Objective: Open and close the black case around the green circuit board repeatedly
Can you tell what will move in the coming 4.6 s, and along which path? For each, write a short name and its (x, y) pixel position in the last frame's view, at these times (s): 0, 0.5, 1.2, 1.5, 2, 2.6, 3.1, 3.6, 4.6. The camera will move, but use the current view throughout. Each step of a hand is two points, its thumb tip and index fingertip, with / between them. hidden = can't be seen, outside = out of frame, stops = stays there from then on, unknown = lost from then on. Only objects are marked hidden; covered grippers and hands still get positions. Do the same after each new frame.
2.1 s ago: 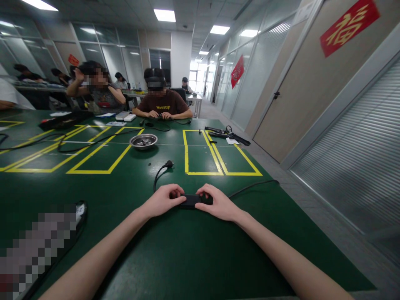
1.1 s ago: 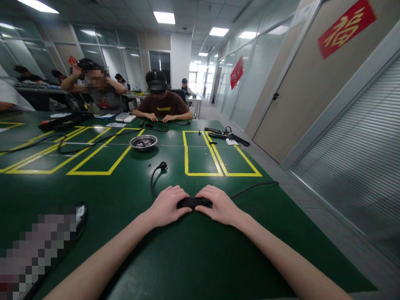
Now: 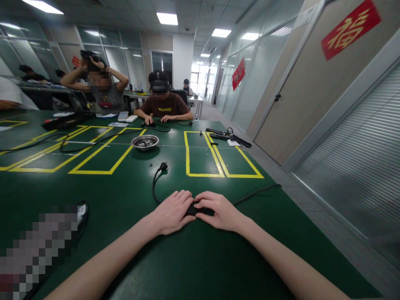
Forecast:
black case top cover: (195, 209) (196, 193) (240, 159) (240, 165) (240, 167) (240, 168) (240, 168) (245, 166) (224, 172)
black case bottom half: (195, 213) (195, 198) (238, 162) (239, 168) (239, 169) (239, 171) (240, 170) (242, 173) (223, 178)
green circuit board with power cord: hidden hidden hidden hidden hidden hidden hidden (242, 171) (225, 175)
left hand: (196, 216)/(193, 207) (189, 204)/(190, 193) (190, 208)/(181, 214) (190, 209)/(181, 214) (190, 208)/(181, 214) (188, 207)/(179, 213) (188, 206)/(179, 213) (188, 207)/(179, 213) (190, 207)/(183, 212)
right hand: (197, 215)/(195, 212) (200, 198)/(205, 198) (237, 162)/(240, 162) (238, 168)/(241, 167) (238, 169)/(241, 169) (240, 171)/(239, 168) (239, 170)/(239, 167) (252, 168)/(249, 167) (226, 179)/(224, 178)

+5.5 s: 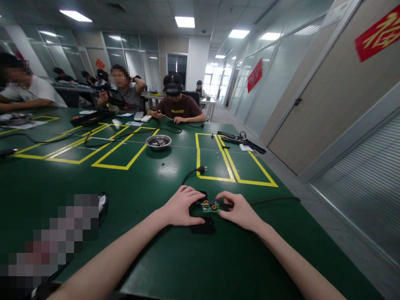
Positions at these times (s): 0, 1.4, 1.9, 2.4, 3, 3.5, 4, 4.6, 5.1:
black case top cover: (202, 196) (198, 194) (198, 194) (198, 194) (198, 194) (198, 194) (198, 193) (198, 199) (200, 209)
black case bottom half: (202, 227) (202, 227) (202, 227) (202, 227) (199, 216) stops
green circuit board with power cord: (210, 206) (200, 204) (199, 221) (198, 221) (197, 215) (196, 211) (196, 211) (196, 211) hidden
left hand: (204, 225)/(208, 199) (190, 208)/(185, 206) (187, 222)/(182, 217) (188, 224)/(180, 219) (190, 216)/(182, 216) (190, 214)/(181, 212) (189, 193)/(188, 195) (188, 199)/(185, 198) (190, 206)/(187, 203)
right hand: (219, 210)/(216, 205) (218, 200)/(221, 213) (216, 212)/(221, 224) (214, 216)/(216, 225) (210, 215)/(209, 219) (207, 211)/(208, 216) (209, 198)/(204, 196) (208, 202)/(208, 203) (206, 208)/(211, 212)

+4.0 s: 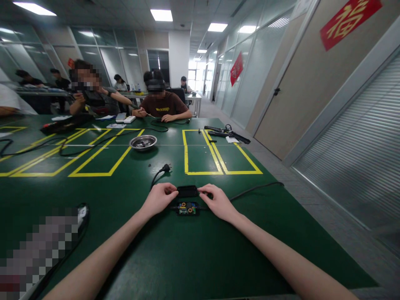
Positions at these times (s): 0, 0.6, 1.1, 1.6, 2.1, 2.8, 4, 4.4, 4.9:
black case top cover: (188, 191) (187, 197) (189, 206) (189, 206) (192, 206) (196, 206) (192, 212) (190, 211) (187, 210)
black case bottom half: (188, 211) (188, 211) (188, 211) (189, 213) (193, 211) (197, 210) (192, 217) (190, 215) (187, 216)
left hand: (178, 192)/(178, 194) (178, 198)/(175, 197) (180, 205)/(177, 202) (186, 206)/(182, 207) (198, 210)/(183, 210) (202, 214)/(185, 209) (198, 203)/(186, 213) (194, 200)/(182, 212) (186, 195)/(177, 201)
right hand: (200, 194)/(195, 193) (198, 198)/(198, 199) (197, 205)/(202, 208) (194, 211)/(194, 203) (193, 219)/(195, 210) (193, 214)/(196, 212) (195, 210)/(201, 213) (193, 219)/(190, 204) (194, 221)/(193, 215)

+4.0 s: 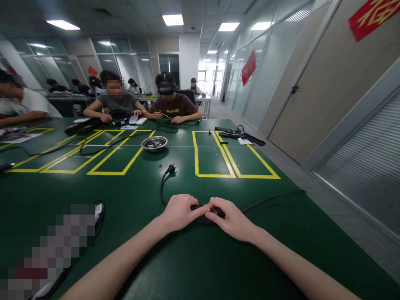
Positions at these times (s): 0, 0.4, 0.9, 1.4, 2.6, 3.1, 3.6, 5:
black case top cover: (202, 216) (201, 214) (198, 213) (207, 207) (249, 162) (248, 162) (255, 161) (244, 164)
black case bottom half: (202, 221) (201, 219) (198, 220) (205, 213) (247, 164) (247, 165) (250, 168) (242, 170)
left hand: (209, 207)/(196, 215) (205, 203)/(192, 214) (196, 197)/(187, 203) (193, 193)/(192, 199) (199, 206)/(198, 210) stops
right hand: (206, 213)/(212, 217) (203, 222)/(201, 206) (204, 225)/(204, 218) (210, 212)/(218, 212) (246, 165)/(250, 167) (246, 167)/(252, 168) (258, 160)/(258, 162) (242, 168)/(243, 168)

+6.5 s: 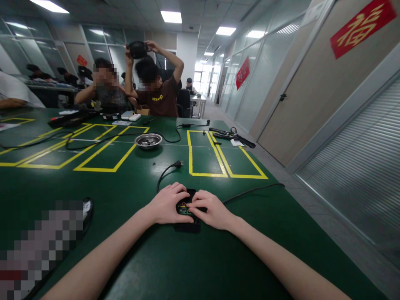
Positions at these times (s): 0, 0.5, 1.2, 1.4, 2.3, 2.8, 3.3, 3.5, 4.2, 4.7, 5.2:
black case top cover: (190, 193) (187, 194) (187, 194) (187, 194) (187, 194) (187, 194) (187, 194) (187, 194) (186, 200) stops
green circuit board with power cord: (185, 208) (189, 208) (188, 207) (187, 207) (187, 222) (187, 219) stops
left hand: (193, 222)/(190, 203) (180, 202)/(174, 202) (172, 209)/(171, 207) (170, 209)/(168, 208) (165, 224)/(165, 220) (172, 223)/(164, 221) (172, 221)/(164, 219) (176, 214)/(167, 215) (178, 200)/(175, 198) (177, 207)/(173, 204) (178, 207)/(174, 204)
right hand: (189, 210)/(186, 211) (197, 199)/(194, 191) (202, 208)/(207, 210) (202, 207)/(208, 211) (201, 220)/(210, 222) (200, 219)/(210, 223) (198, 218)/(202, 218) (197, 207)/(203, 209) (195, 200)/(197, 199) (196, 203)/(200, 201) (196, 204)/(195, 198)

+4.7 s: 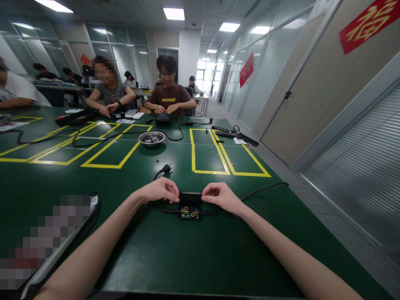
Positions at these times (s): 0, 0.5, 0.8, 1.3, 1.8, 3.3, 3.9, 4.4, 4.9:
black case top cover: (191, 199) (190, 198) (191, 204) (191, 212) (192, 214) (198, 201) (196, 203) (193, 203) (224, 165)
black case bottom half: (191, 216) (191, 216) (191, 216) (191, 216) (190, 221) (198, 207) (194, 207) (192, 207) (223, 165)
left hand: (180, 203)/(176, 200) (181, 202)/(177, 199) (181, 209)/(178, 204) (184, 209)/(184, 206) (188, 215)/(185, 213) (200, 197)/(189, 205) (195, 196)/(190, 197) (194, 193)/(187, 190) (182, 181)/(186, 170)
right hand: (199, 199)/(202, 198) (198, 200)/(198, 194) (199, 204)/(198, 201) (199, 221)/(200, 211) (194, 222)/(194, 212) (196, 204)/(194, 199) (195, 209)/(198, 203) (196, 213)/(196, 207) (230, 166)/(227, 169)

